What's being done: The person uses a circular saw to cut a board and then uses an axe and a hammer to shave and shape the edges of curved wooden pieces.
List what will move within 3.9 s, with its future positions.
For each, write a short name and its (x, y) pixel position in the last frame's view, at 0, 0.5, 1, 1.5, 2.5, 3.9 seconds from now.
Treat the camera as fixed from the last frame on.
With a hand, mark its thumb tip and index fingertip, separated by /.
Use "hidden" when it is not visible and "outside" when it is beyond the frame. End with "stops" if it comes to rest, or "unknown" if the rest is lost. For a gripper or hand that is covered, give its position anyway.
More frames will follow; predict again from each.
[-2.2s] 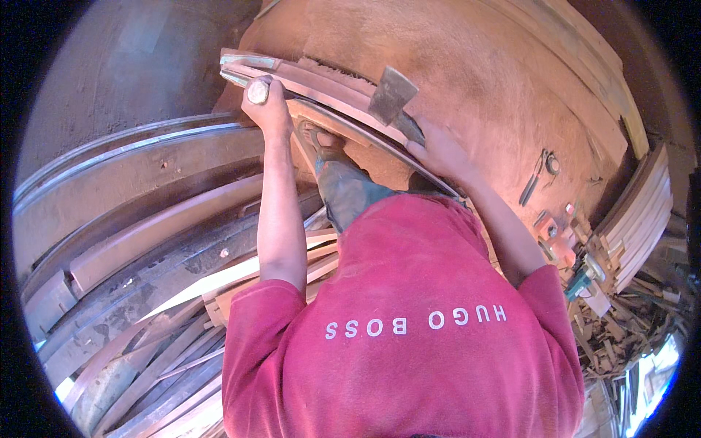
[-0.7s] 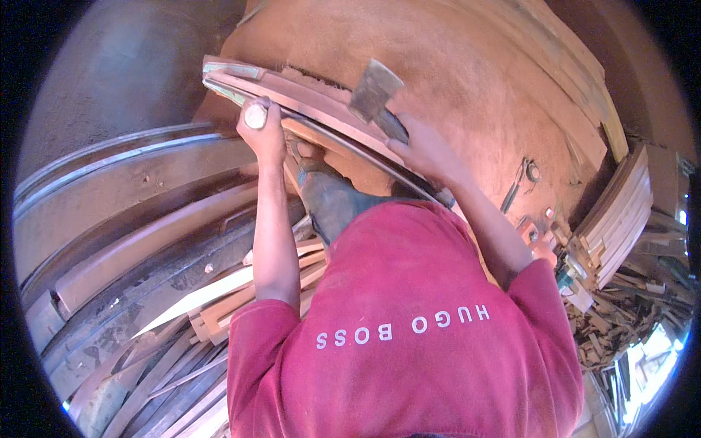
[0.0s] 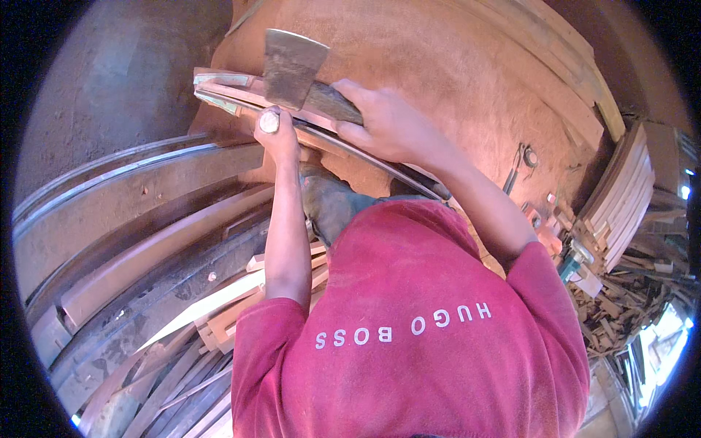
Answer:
short-handled axe: (301, 82) (283, 111) (300, 45) (208, 52) (152, 96) (371, 137)
chisel with pale wooden handle: (271, 122) (273, 123) (184, 99) (206, 96) hidden (238, 104)
left hand: (283, 111)/(280, 107) (284, 103)/(281, 99) (192, 87)/(190, 85) (217, 87)/(214, 84) (225, 88)/(219, 85) (249, 98)/(244, 92)
right hand: (341, 123)/(336, 96) (318, 124)/(306, 98) (323, 86)/(324, 58) (233, 83)/(237, 57) (201, 94)/(198, 78) (393, 166)/(398, 149)

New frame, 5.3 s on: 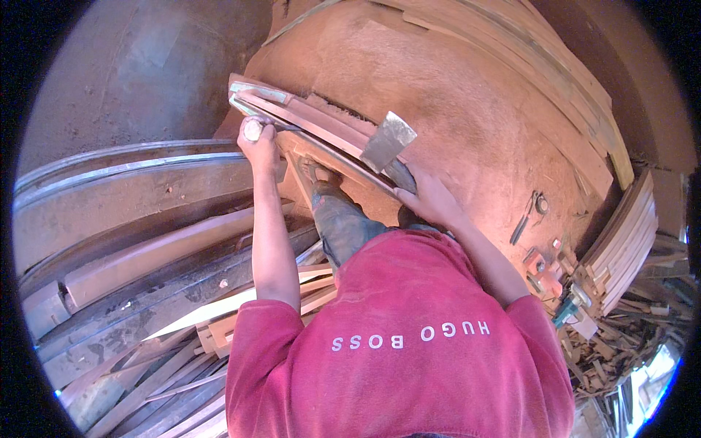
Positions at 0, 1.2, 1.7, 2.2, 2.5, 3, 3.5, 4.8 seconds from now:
short-handled axe: (389, 150) (263, 76) (343, 98) (396, 131) (345, 99) (326, 94) (498, 172) (498, 173)
chisel with pale wooden handle: (254, 129) (275, 119) (307, 132) (261, 129) (267, 124) (273, 125) (437, 153) (478, 171)
long dark chisel: (441, 220) (441, 220) (441, 220) (441, 220) (441, 220) (441, 220) (441, 220) (507, 253)
reddish split wooden board: (329, 126) (329, 126) (329, 126) (329, 126) (329, 126) (329, 126) (329, 126) (371, 162)
left hand: (271, 124)/(265, 117) (291, 122)/(281, 112) (303, 122)/(297, 120) (278, 113)/(274, 118) (283, 111)/(280, 111) (292, 115)/(290, 113) (456, 172)/(468, 151) (432, 207)/(432, 188)
right hand: (399, 190)/(401, 157) (296, 117)/(295, 89) (359, 142)/(359, 116) (403, 171)/(409, 149) (361, 142)/(360, 106) (354, 128)/(358, 104) (504, 191)/(511, 183) (520, 272)/(522, 259)

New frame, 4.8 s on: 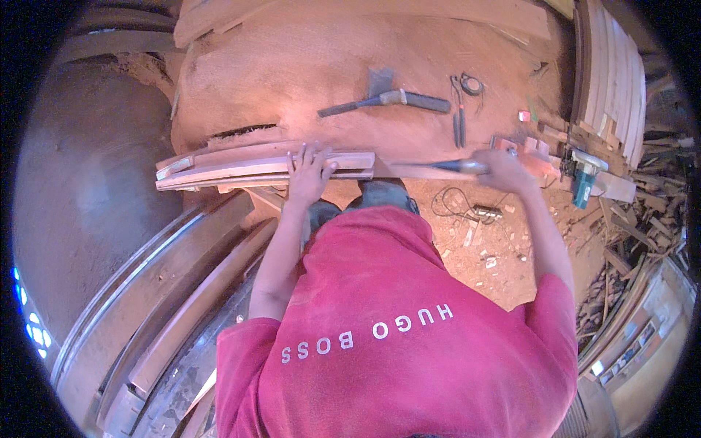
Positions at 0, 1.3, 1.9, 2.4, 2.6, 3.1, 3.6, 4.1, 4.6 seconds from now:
long dark chisel: (444, 165) (432, 70) stops
reddish split wooden board: (261, 181) (262, 168) (257, 201) (148, 196) (136, 201) (162, 227) (251, 183) (302, 176) (376, 166)
reddish split wooden board: (263, 165) (268, 157) (257, 174) (211, 243) stops
left hand: (334, 166)/(327, 149) (381, 148)/(370, 148) (384, 162)/(375, 142) (232, 275)/(241, 259) (289, 247)/(302, 237) (261, 232)/(282, 215) (219, 201)/(230, 180) (219, 199)/(214, 194) (471, 240)/(496, 226)
right hand: (476, 176)/(471, 160) (366, 176)/(364, 166) (341, 242)/(339, 235) (122, 287)/(120, 263) (86, 273)/(90, 257) (110, 352)/(105, 341) (309, 282)/(310, 279) (414, 358)/(407, 360) (509, 300)/(510, 293)

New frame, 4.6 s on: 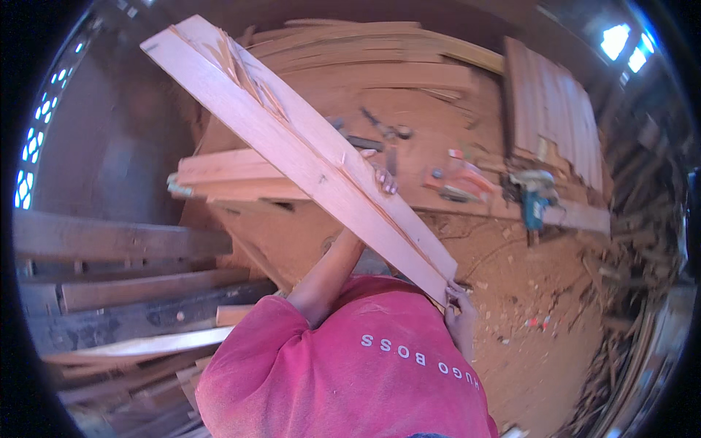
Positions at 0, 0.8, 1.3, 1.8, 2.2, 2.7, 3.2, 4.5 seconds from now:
reddish split wooden board: (312, 164) (559, 246) (579, 283) (632, 302) (644, 313) (642, 312) (645, 322) hidden
left hand: (354, 168)/(373, 154) (578, 236)/(577, 247) (589, 291)/(590, 289) (642, 320)/(649, 303) (654, 324)/(663, 306) (656, 320)/(657, 308) (652, 321)/(652, 320) (652, 268)/(651, 258)
right hand: (452, 306)/(450, 292) (489, 356)/(484, 350) (499, 362)/(499, 349) (577, 352)/(573, 344) (599, 347)/(597, 338) (600, 350)/(594, 344) (609, 347)/(605, 341) (654, 255)/(650, 255)

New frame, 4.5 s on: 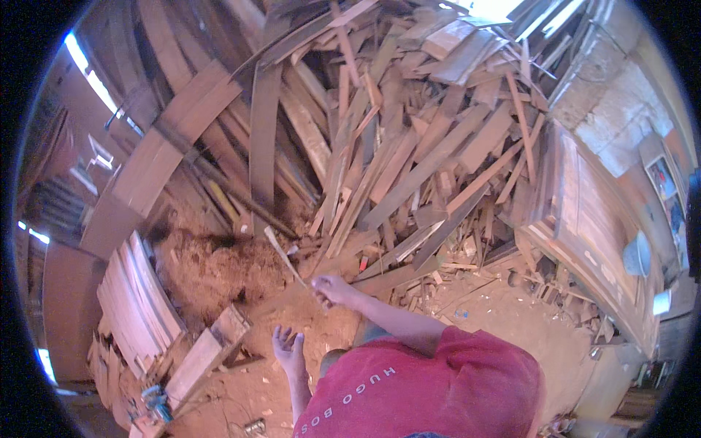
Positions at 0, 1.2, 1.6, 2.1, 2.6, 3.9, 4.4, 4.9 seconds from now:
reddish split wooden board: hidden hidden (137, 432) (137, 432) (137, 432) outside outside outside
left hand: (299, 336)/(279, 327) outside outside outside outside outside outside outside
right hand: (312, 280)/(313, 285) outside outside outside outside outside/(140, 434) outside outside

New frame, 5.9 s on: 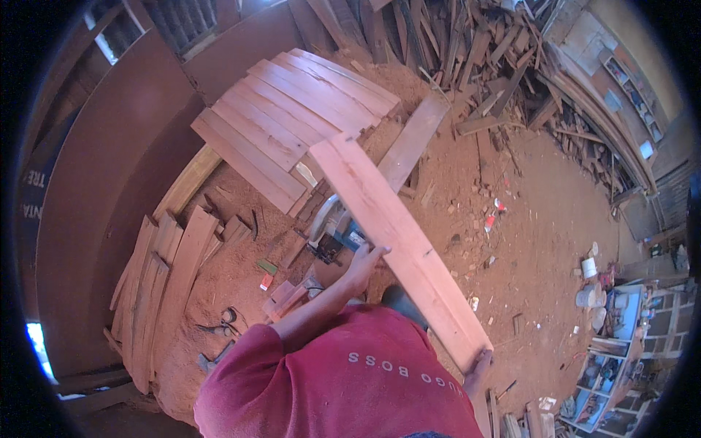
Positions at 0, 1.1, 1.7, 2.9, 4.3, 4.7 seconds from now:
reddish split wooden board: (403, 246) (345, 86) (332, 86) (320, 85) stops
left hand: (384, 249)/(384, 247) (312, 69)/(310, 79) (355, 81)/(350, 75) (287, 188)/(274, 179) outside/(391, 434) (395, 433)/(400, 426)
right hand: (488, 350)/(484, 348) (415, 119)/(415, 127) (390, 108)/(392, 117) (440, 198)/(446, 196) (311, 355)/(313, 350) (324, 361)/(327, 357)

